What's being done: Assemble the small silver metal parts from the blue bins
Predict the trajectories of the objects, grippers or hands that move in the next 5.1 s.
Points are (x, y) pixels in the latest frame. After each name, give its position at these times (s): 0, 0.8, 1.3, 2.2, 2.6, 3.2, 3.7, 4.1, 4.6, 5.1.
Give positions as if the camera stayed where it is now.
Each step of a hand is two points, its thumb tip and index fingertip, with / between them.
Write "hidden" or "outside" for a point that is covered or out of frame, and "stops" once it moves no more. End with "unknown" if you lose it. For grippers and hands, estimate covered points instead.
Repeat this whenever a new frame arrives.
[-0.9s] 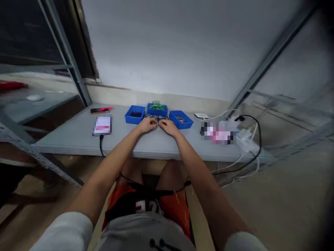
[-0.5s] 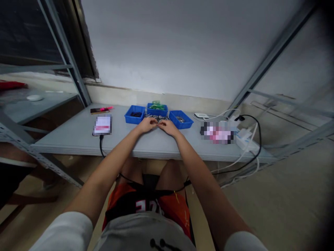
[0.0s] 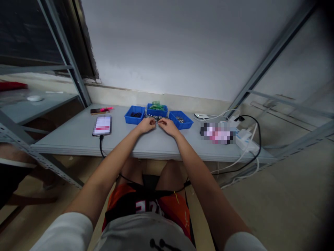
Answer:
small silver metal part: (158, 123) (158, 121) (158, 121) (158, 121) (170, 114) hidden hidden hidden hidden hidden
right hand: (159, 123)/(157, 124) (160, 123)/(159, 126) (160, 124)/(159, 124) (160, 123)/(158, 124) (169, 115)/(171, 109) (165, 125)/(161, 125) (162, 123)/(158, 122) (160, 123)/(157, 122) (160, 123)/(158, 122) (157, 127)/(157, 123)

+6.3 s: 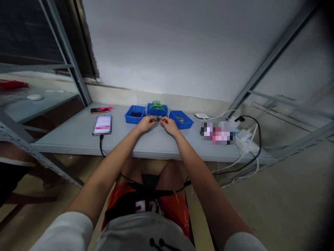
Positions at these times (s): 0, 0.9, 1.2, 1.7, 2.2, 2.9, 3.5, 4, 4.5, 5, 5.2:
left hand: (157, 123)/(157, 123) (158, 124)/(157, 124) (158, 126)/(158, 125) (157, 126)/(156, 126) (156, 123)/(156, 123) (156, 122)/(156, 123) (144, 112)/(143, 109) (156, 127)/(158, 128) (157, 127)/(158, 128) (158, 124)/(159, 124) (157, 124)/(161, 123)
right hand: (161, 122)/(160, 123) (159, 121)/(158, 123) (157, 123)/(157, 125) (159, 125)/(157, 123) (160, 123)/(159, 123) (160, 122)/(159, 123) (162, 125)/(161, 124) (168, 127)/(162, 124) (162, 125)/(156, 121) (159, 125)/(157, 122) (159, 123)/(159, 122)

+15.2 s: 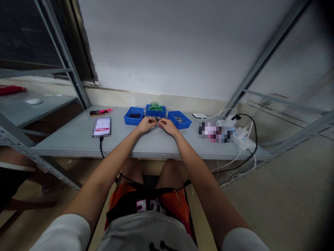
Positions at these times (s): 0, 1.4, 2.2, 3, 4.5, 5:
right hand: (158, 123)/(158, 125) (157, 127)/(155, 128) (161, 117)/(159, 119) (160, 118)/(159, 119) (160, 123)/(157, 124) (162, 118)/(163, 111)

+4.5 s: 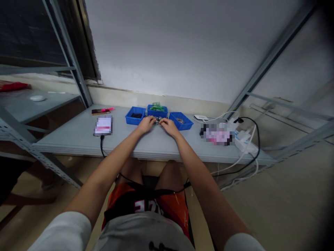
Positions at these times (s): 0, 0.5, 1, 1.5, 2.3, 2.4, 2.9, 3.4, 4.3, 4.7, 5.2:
right hand: (161, 123)/(158, 124) (163, 118)/(165, 112) (161, 126)/(159, 123) (160, 126)/(158, 124) (166, 124)/(163, 122) (164, 124)/(161, 122) (160, 124)/(157, 124) stops

